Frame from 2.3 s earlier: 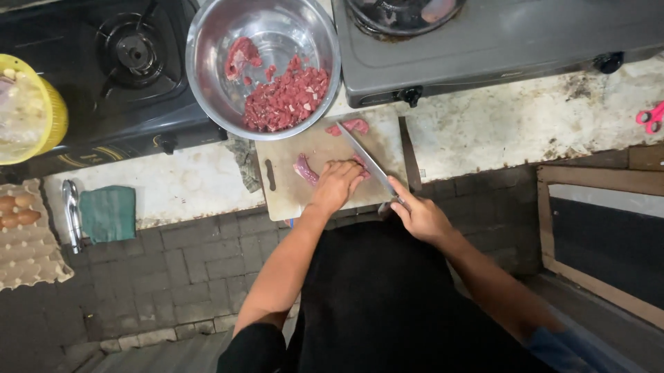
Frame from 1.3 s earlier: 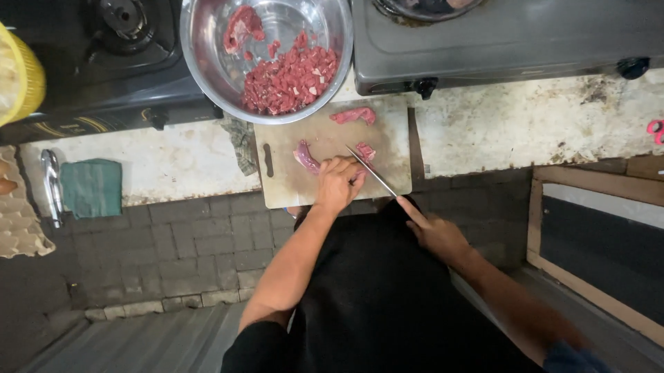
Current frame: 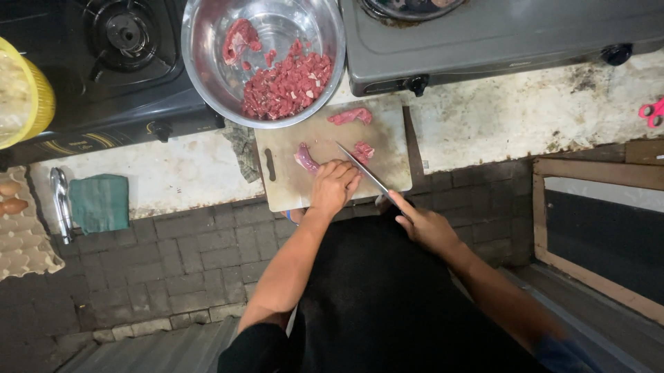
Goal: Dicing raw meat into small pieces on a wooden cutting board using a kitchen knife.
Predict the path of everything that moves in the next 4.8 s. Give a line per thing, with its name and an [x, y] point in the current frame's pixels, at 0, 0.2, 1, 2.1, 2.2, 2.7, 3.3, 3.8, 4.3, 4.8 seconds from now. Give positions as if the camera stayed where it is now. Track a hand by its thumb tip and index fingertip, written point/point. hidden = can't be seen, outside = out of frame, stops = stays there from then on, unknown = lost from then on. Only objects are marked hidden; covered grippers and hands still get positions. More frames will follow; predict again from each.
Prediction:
kitchen knife: [369, 173] [372, 176] [348, 155] [359, 177] [356, 173] [346, 161] [349, 168] [349, 172] [340, 162] [364, 160]
left hand: [360, 175]/[358, 172] [360, 175]/[358, 171] [358, 173]/[356, 169] [350, 175]/[349, 171] [349, 172]/[348, 169] [350, 175]/[349, 172] [342, 183]/[335, 169] [345, 177]/[341, 170] [343, 175]/[340, 173] [352, 165]/[351, 155]
right hand: [399, 221]/[392, 192] [403, 225]/[395, 196] [375, 200]/[367, 172] [390, 224]/[379, 194] [383, 220]/[374, 189] [371, 205]/[364, 175] [378, 215]/[372, 187] [375, 221]/[368, 191] [361, 207]/[357, 177] [382, 205]/[381, 175]

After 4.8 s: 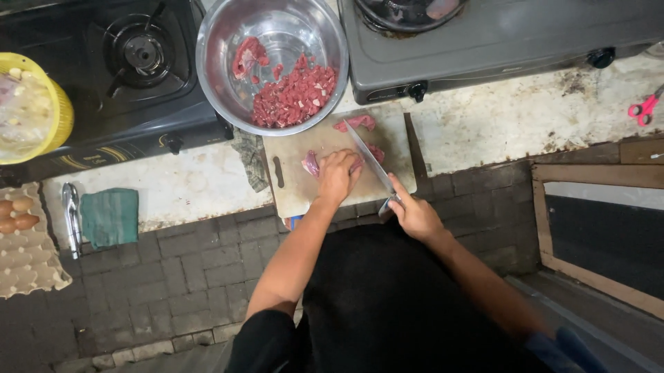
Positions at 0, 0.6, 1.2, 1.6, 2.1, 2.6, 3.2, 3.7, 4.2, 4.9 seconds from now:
kitchen knife: [371, 161] [366, 166] [359, 158] [361, 156] [366, 169] [351, 153] [396, 159] [401, 162] [386, 166] [339, 114]
raw meat portion, diced: [368, 156] [366, 155] [366, 155] [369, 155] [367, 155] [365, 154] [363, 157] [368, 156] [370, 158] [290, 85]
left hand: [359, 168]/[358, 159] [355, 168]/[354, 162] [356, 163]/[356, 162] [354, 167]/[356, 161] [352, 167]/[353, 165] [353, 164]/[354, 165] [351, 163]/[347, 141] [363, 171]/[359, 134] [374, 172]/[366, 142] [306, 101]/[273, 72]
right hand: [391, 203]/[389, 175] [394, 209]/[387, 181] [386, 205]/[378, 174] [382, 195]/[377, 165] [393, 213]/[387, 183] [376, 197]/[367, 168] [414, 203]/[416, 175] [418, 202]/[419, 175] [402, 207]/[402, 179] [370, 173]/[368, 137]

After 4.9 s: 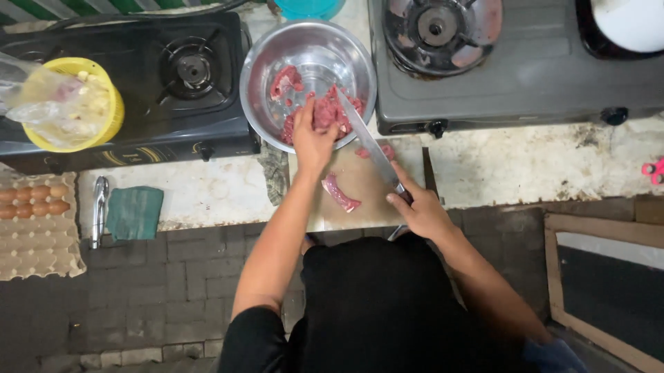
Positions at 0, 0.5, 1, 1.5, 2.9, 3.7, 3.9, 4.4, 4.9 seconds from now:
kitchen knife: [369, 142] [365, 144] [350, 131] [425, 137] [430, 177] [419, 180] [424, 179] [417, 183] [407, 203]
pink raw meat strip: [373, 152] [373, 152] [373, 152] [373, 152] [368, 154] [371, 156] [378, 165] [383, 182] [382, 188]
left hand: [339, 127]/[313, 99] [307, 119]/[309, 112] [340, 132]/[339, 124] [326, 104]/[330, 93] [374, 149]/[370, 144] [386, 179]/[388, 172] [386, 182]/[383, 180] [395, 212]/[396, 208] [367, 189]/[368, 174]
right hand: [392, 198]/[393, 165] [391, 190]/[387, 162] [382, 169]/[375, 159] [449, 197]/[447, 180] [438, 230]/[444, 214] [428, 230]/[433, 213] [432, 230]/[437, 214] [429, 234]/[432, 219] [429, 245]/[425, 225]

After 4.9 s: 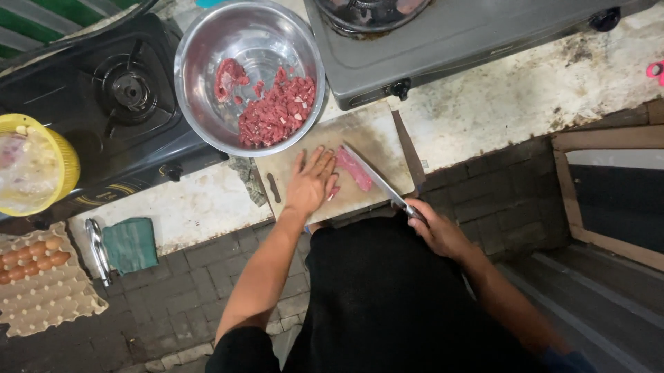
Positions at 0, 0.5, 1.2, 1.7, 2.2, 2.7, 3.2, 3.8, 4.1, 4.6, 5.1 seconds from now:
kitchen knife: [381, 181] [374, 179] [366, 172] [386, 187] [381, 188] [376, 184] [350, 166] [402, 201] [421, 196] [399, 196] [410, 185]
pink raw meat strip: [354, 169] [356, 171] [352, 166] [353, 165] [354, 166] [352, 165] [352, 164] [361, 173] [364, 176] [354, 178] [367, 171]
left hand: [338, 174]/[336, 158] [355, 181]/[354, 172] [356, 177]/[355, 169] [357, 177]/[355, 169] [357, 183]/[357, 180] [356, 180]/[357, 177] [355, 178]/[358, 175] [352, 177]/[358, 159] [357, 179]/[356, 170] [349, 195]/[347, 170] [376, 178]/[365, 165]
right hand: [412, 221]/[405, 200] [408, 218]/[398, 195] [401, 209]/[395, 193] [431, 233]/[419, 211] [424, 228]/[411, 207] [417, 222]/[403, 203] [389, 200]/[375, 181] [450, 241]/[436, 218] [461, 242]/[455, 217] [431, 241]/[427, 217] [440, 226]/[436, 202]

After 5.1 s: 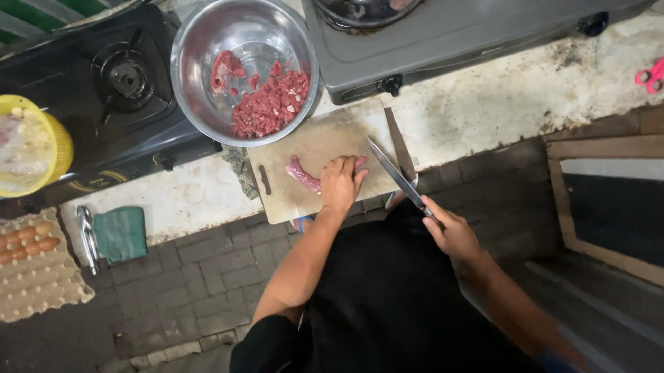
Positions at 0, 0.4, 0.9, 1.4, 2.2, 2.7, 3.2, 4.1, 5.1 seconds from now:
kitchen knife: [398, 178] [391, 165] [382, 171] [361, 158] [385, 181] [352, 159] [379, 187] [359, 183] [363, 174]
left hand: [366, 172]/[356, 158] [369, 169]/[367, 166] [367, 167]/[364, 168] [367, 168]/[367, 168] [363, 173]/[363, 173] [360, 176]/[361, 172] [355, 177]/[356, 177] [351, 183]/[350, 180] [355, 177]/[352, 179]
right hand: [426, 220]/[423, 196] [434, 198]/[422, 179] [420, 205]/[408, 187] [399, 194]/[386, 175] [426, 218]/[414, 200] [390, 195]/[378, 177] [420, 225]/[407, 205] [400, 218]/[385, 199] [395, 207]/[384, 188]

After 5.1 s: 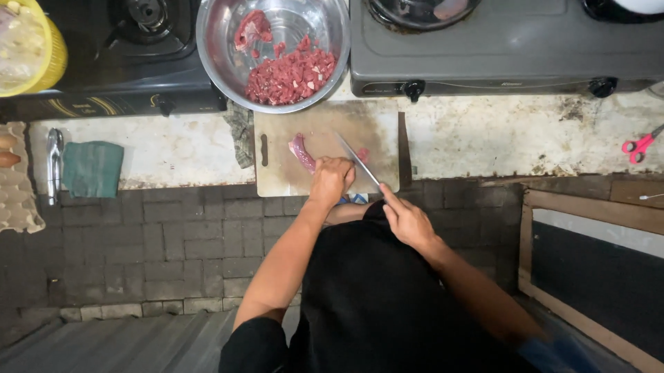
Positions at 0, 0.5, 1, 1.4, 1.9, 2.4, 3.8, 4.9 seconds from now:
kitchen knife: [364, 168] [371, 164] [370, 162] [363, 167] [361, 167] [359, 155] [352, 163] [373, 153]
left hand: [355, 170]/[350, 171] [349, 169]/[351, 166] [358, 170]/[359, 160] [354, 166]/[354, 164] [354, 166]/[354, 165] [351, 169]/[351, 166] [343, 172]/[343, 165] [349, 160]/[350, 150]
right hand: [386, 208]/[381, 187] [391, 210]/[389, 186] [389, 207]/[387, 183] [390, 211]/[384, 190] [385, 212]/[379, 191] [385, 200]/[378, 177] [382, 207]/[373, 183] [395, 199]/[393, 173]

